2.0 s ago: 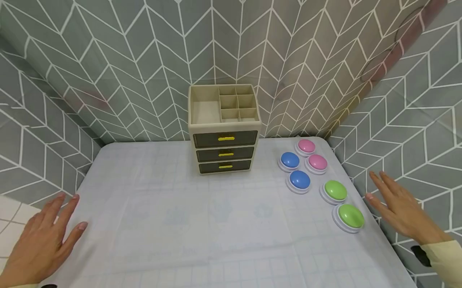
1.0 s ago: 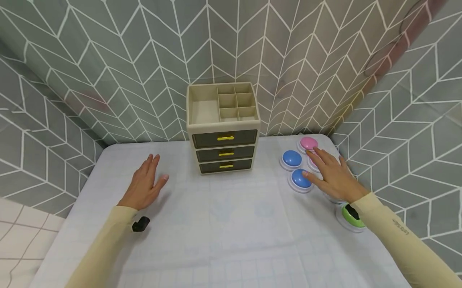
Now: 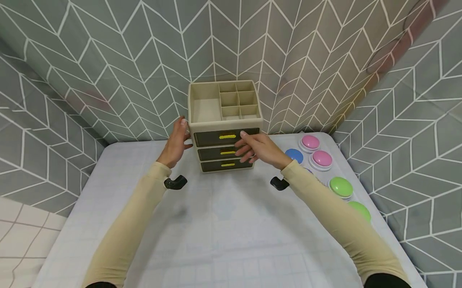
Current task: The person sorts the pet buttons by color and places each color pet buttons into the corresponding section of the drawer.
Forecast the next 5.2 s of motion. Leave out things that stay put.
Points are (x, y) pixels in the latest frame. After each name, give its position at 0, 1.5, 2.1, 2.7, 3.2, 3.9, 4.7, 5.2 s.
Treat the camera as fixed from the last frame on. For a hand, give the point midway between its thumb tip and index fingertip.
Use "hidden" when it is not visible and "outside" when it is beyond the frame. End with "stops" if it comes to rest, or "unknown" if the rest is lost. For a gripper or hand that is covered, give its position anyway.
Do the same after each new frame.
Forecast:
translucent drawer with yellow handle: (227, 137) (226, 141) (228, 149) (227, 156) (229, 161) stops
green pet button: (341, 188) (341, 188) (341, 188) (341, 188) (341, 188) (341, 188) (341, 188) (331, 185)
left hand: (183, 118) (192, 123) stops
right hand: (236, 140) (221, 145) (223, 156) (220, 169) (223, 177) (233, 189) (323, 176) (334, 184)

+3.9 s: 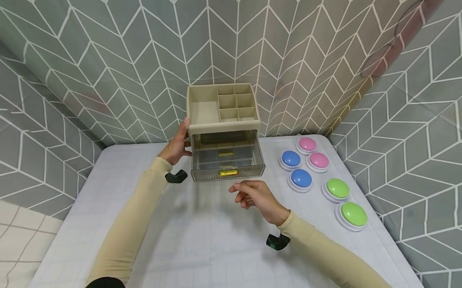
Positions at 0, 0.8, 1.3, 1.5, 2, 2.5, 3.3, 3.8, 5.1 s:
green pet button: (337, 190) (337, 190) (332, 186) (332, 186) (325, 180) (310, 164) (281, 141) (245, 135) (204, 150)
right hand: (231, 190) (320, 177) (330, 185) (330, 186) (322, 180) (305, 163) (275, 144) (242, 137) (199, 156)

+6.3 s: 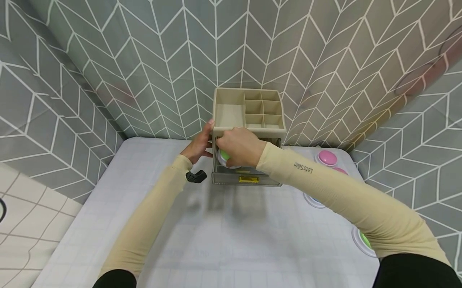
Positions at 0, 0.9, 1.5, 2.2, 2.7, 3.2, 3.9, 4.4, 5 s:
green pet button: (365, 240) (365, 240) (365, 240) (365, 240) (365, 240) (370, 234) (364, 229) (355, 214) (326, 174)
right hand: (225, 157) (269, 149) (320, 155) (365, 200) (362, 215) (360, 227) (360, 229) (351, 213) (319, 176)

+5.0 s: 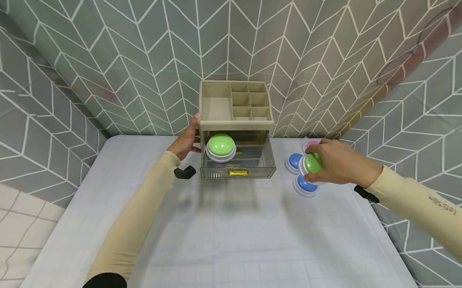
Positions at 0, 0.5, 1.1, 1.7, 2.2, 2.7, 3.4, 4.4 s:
green pet button: (313, 165) (295, 145) (264, 139) (248, 141) (246, 152) (243, 154) (242, 154) (252, 149)
right hand: (307, 167) (288, 150) (259, 143) (242, 145) (241, 157) (240, 159) (234, 156) (240, 190)

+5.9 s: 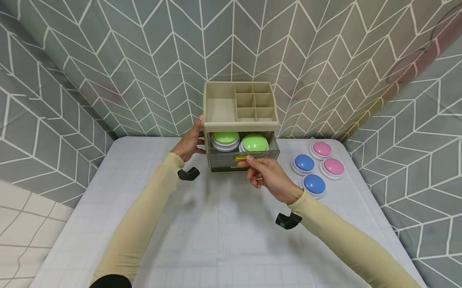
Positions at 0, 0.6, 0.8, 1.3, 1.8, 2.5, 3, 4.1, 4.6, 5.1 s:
translucent drawer with yellow handle: (243, 155) (242, 150) (241, 146) (240, 139) stops
translucent drawer with yellow handle: hidden hidden (233, 156) (233, 156) (233, 156) (236, 157) (237, 163) (238, 172) (240, 177) (240, 178)
right hand: (241, 163) (240, 157) (240, 152) (237, 141) (236, 157) (236, 159) (238, 169) (236, 186) (238, 192) (242, 196)

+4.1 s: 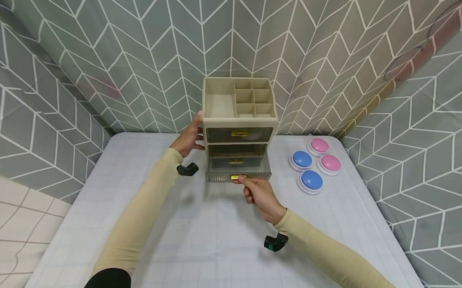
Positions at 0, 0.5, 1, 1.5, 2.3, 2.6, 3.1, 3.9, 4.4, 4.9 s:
blue pet button: (311, 181) (311, 181) (311, 181) (311, 181) (312, 182) (311, 181) (307, 178) (287, 161) (274, 158) (240, 161)
right hand: (235, 182) (237, 188) (241, 192) (283, 194) (310, 179) (308, 180) (305, 178) (282, 162) (270, 157) (235, 161)

